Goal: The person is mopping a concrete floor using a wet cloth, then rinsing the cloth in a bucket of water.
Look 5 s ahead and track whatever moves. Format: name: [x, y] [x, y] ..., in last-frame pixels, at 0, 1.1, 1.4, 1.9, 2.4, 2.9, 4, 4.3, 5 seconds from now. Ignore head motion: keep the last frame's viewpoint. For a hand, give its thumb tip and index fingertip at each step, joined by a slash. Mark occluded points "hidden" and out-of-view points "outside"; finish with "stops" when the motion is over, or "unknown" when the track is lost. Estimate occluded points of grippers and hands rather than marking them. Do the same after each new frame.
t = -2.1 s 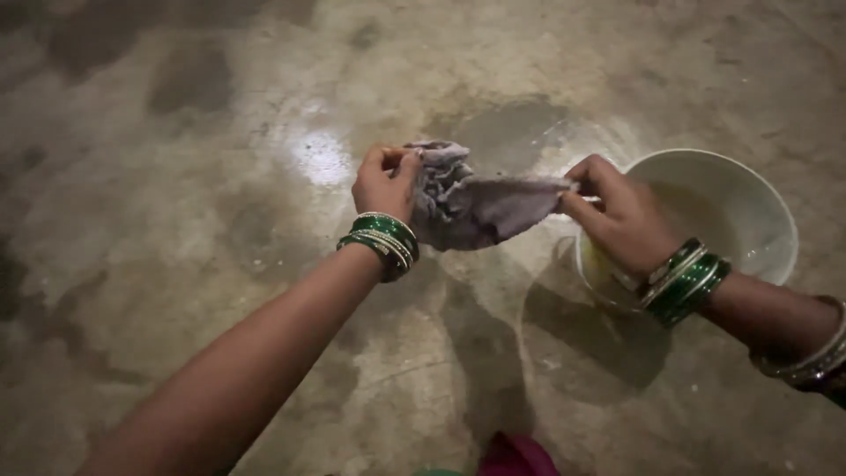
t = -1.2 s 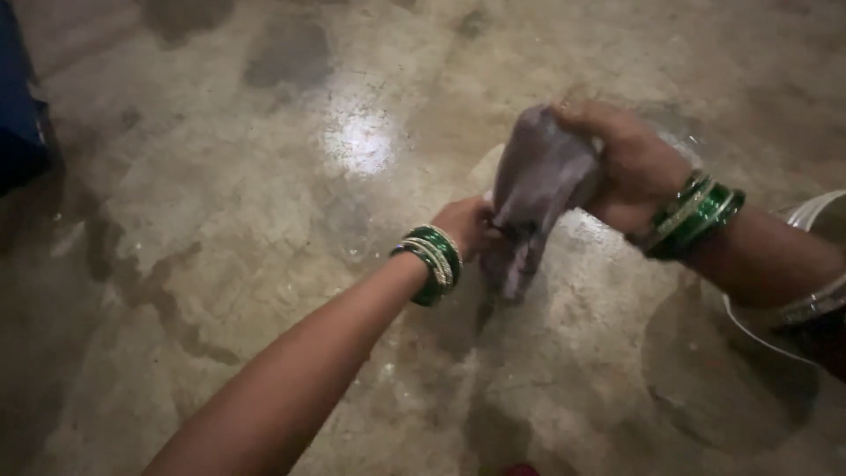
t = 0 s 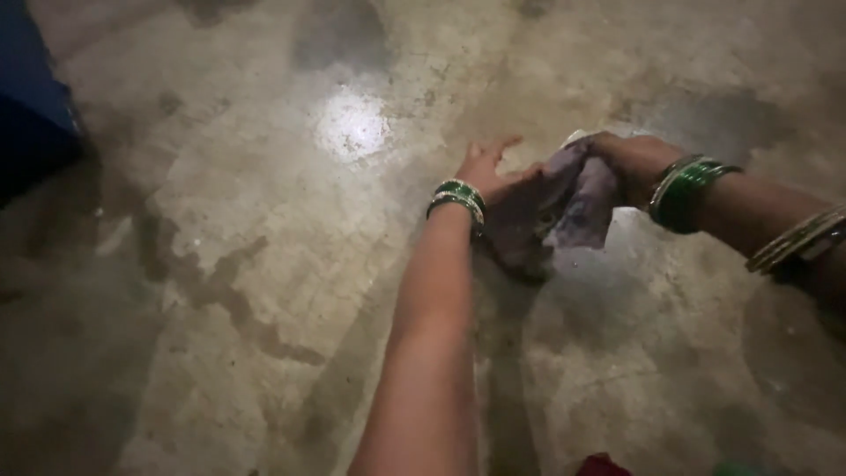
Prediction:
light purple printed cloth: [555, 212] [495, 221] [461, 235] [451, 218] [508, 161] [570, 186] [645, 210] [636, 216] [629, 166]
left hand: [541, 174]/[515, 144] [439, 199]/[412, 155] [458, 312]/[457, 243] [457, 265]/[453, 199] [505, 211]/[515, 144] [565, 229]/[575, 162] [618, 207]/[644, 170] [615, 222]/[633, 178] [603, 167]/[616, 126]
right hand: [586, 139]/[574, 152] [572, 136]/[573, 108] [496, 254]/[456, 217] [470, 226]/[444, 176] [543, 175]/[527, 116] [601, 209]/[593, 145] [635, 235]/[671, 189] [622, 231]/[653, 174] [619, 184]/[637, 120]

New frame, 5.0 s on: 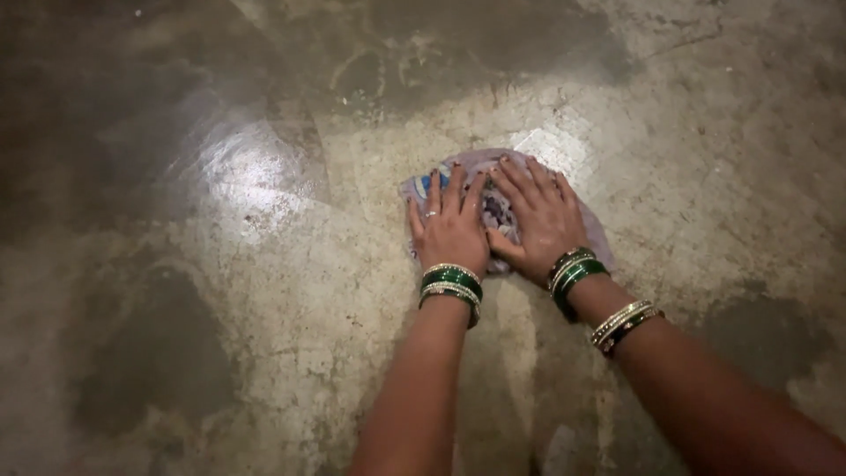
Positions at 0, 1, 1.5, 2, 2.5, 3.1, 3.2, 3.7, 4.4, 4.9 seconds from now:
light purple printed cloth: [497, 214] [481, 262] [472, 214] [465, 205] [441, 288] [422, 255] [410, 240] [408, 220] [453, 294] [447, 255]
left hand: [475, 215]/[480, 174] [473, 247]/[475, 205] [466, 190]/[463, 155] [458, 184]/[456, 150] [428, 278]/[420, 240] [406, 237]/[395, 204] [394, 220]/[384, 190] [392, 200]/[380, 174] [446, 280]/[426, 248] [446, 240]/[424, 209]
right hand: [490, 233]/[497, 169] [469, 286]/[483, 216] [471, 231]/[474, 165] [458, 221]/[467, 156] [432, 309]/[435, 242] [420, 269]/[410, 207] [410, 252]/[398, 193] [402, 231]/[395, 178] [458, 308]/[443, 252] [464, 263]/[442, 217]

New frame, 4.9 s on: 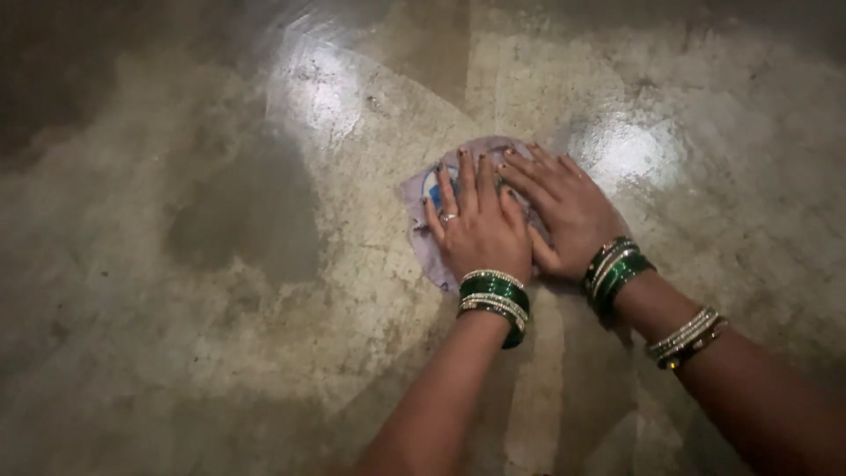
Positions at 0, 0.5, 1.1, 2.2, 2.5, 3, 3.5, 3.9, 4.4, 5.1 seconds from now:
light purple printed cloth: [506, 212] [514, 143] [593, 174] [634, 189] [646, 172] [661, 164] [597, 238] [541, 257] [530, 200] [516, 156]
left hand: [506, 193]/[484, 153] [520, 119]/[493, 87] [616, 172]/[594, 123] [654, 193]/[629, 142] [668, 168]/[644, 123] [676, 171]/[669, 123] [600, 237]/[600, 189] [534, 246]/[538, 198] [519, 194]/[509, 149] [505, 155]/[489, 112]
right hand: [526, 223]/[506, 163] [536, 137]/[516, 95] [611, 185]/[606, 128] [646, 207]/[645, 148] [662, 182]/[659, 129] [674, 178]/[689, 127] [603, 248]/[627, 189] [544, 258]/[571, 203] [534, 202]/[546, 149] [521, 161]/[529, 106]

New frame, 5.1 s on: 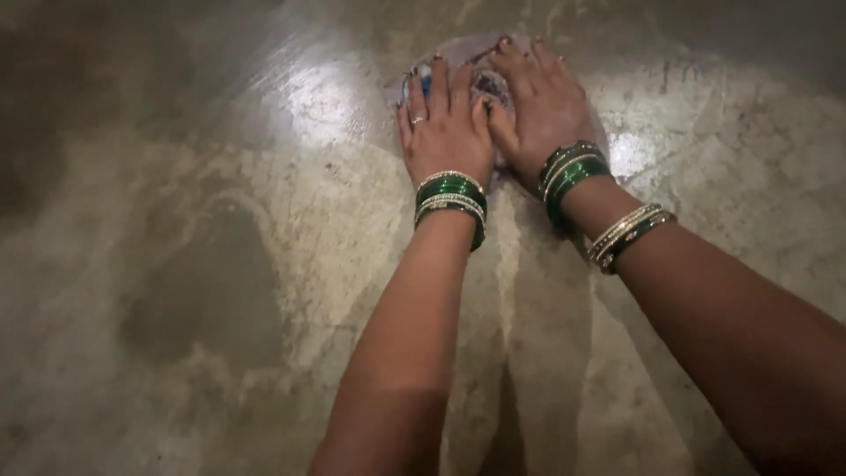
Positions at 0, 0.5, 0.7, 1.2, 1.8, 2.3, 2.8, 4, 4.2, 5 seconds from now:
light purple printed cloth: [489, 106] [500, 225] [499, 251] [496, 231] [475, 180] [477, 168] [488, 256] [478, 176] [464, 145] [473, 261]
left hand: [479, 106]/[464, 66] [491, 214]/[479, 173] [490, 243]/[482, 196] [483, 224]/[475, 179] [460, 166]/[444, 129] [464, 157]/[448, 122] [475, 257]/[465, 213] [504, 179]/[433, 147] [489, 147]/[420, 111] [470, 279]/[442, 224]
right hand: [492, 108]/[499, 56] [502, 223]/[513, 168] [503, 253]/[519, 194] [495, 236]/[506, 181] [472, 171]/[477, 126] [474, 163]/[481, 116] [488, 266]/[497, 209] [475, 184]/[461, 131] [467, 161]/[449, 104] [477, 270]/[481, 206]

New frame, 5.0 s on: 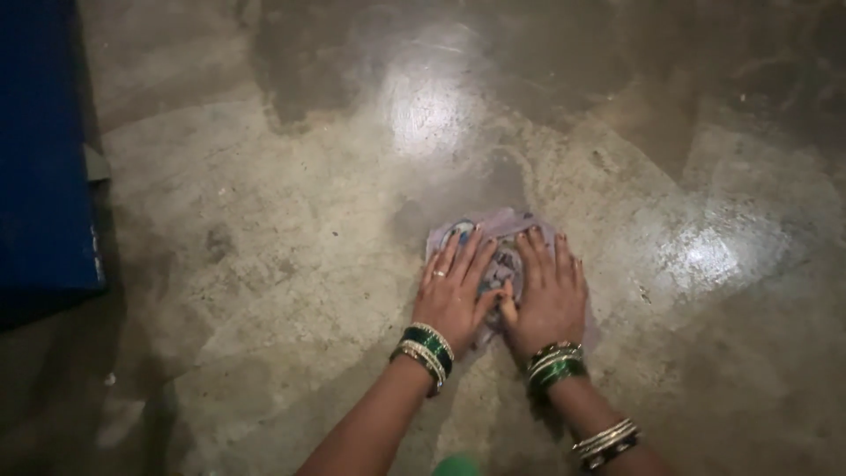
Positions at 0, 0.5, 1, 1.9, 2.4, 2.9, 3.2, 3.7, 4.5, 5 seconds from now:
light purple printed cloth: [505, 278] [493, 212] [486, 198] [470, 284] [465, 231] [463, 245] [492, 296] [493, 268] [549, 274] [562, 301]
left hand: [499, 291]/[489, 241] [476, 200]/[464, 164] [481, 209]/[461, 171] [461, 299]/[447, 256] [456, 240]/[438, 198] [461, 262]/[445, 222] [487, 311]/[470, 268] [488, 280]/[470, 237] [541, 290]/[536, 245] [543, 318]/[544, 273]
right hand: [507, 286]/[524, 235] [492, 214]/[506, 167] [488, 215]/[483, 165] [473, 301]/[479, 251] [470, 241]/[470, 197] [477, 262]/[473, 218] [499, 315]/[499, 270] [502, 285]/[495, 242] [565, 295]/[567, 252] [573, 323]/[578, 278]

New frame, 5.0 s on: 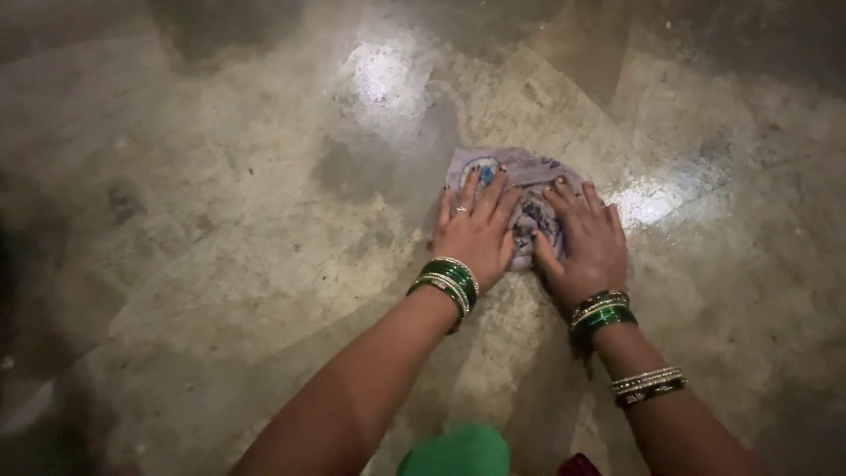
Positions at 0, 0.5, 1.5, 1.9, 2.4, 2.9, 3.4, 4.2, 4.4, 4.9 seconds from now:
light purple printed cloth: [529, 216] [546, 163] [607, 163] [620, 220] [565, 215] [491, 214] [477, 217] [505, 249] [502, 223] [510, 192]
left hand: [508, 234]/[514, 187] [536, 183]/[538, 134] [595, 187]/[595, 135] [605, 237]/[623, 191] [544, 232]/[556, 184] [472, 229]/[474, 179] [469, 242]/[461, 190] [503, 282]/[512, 230] [500, 254]/[511, 206] [498, 213]/[501, 170]
right hand: [538, 236]/[548, 190] [554, 181]/[566, 135] [623, 181]/[627, 131] [627, 240]/[657, 203] [564, 230]/[599, 191] [484, 232]/[513, 178] [485, 254]/[495, 190] [509, 283]/[539, 230] [500, 258]/[538, 205] [506, 215]/[539, 162]

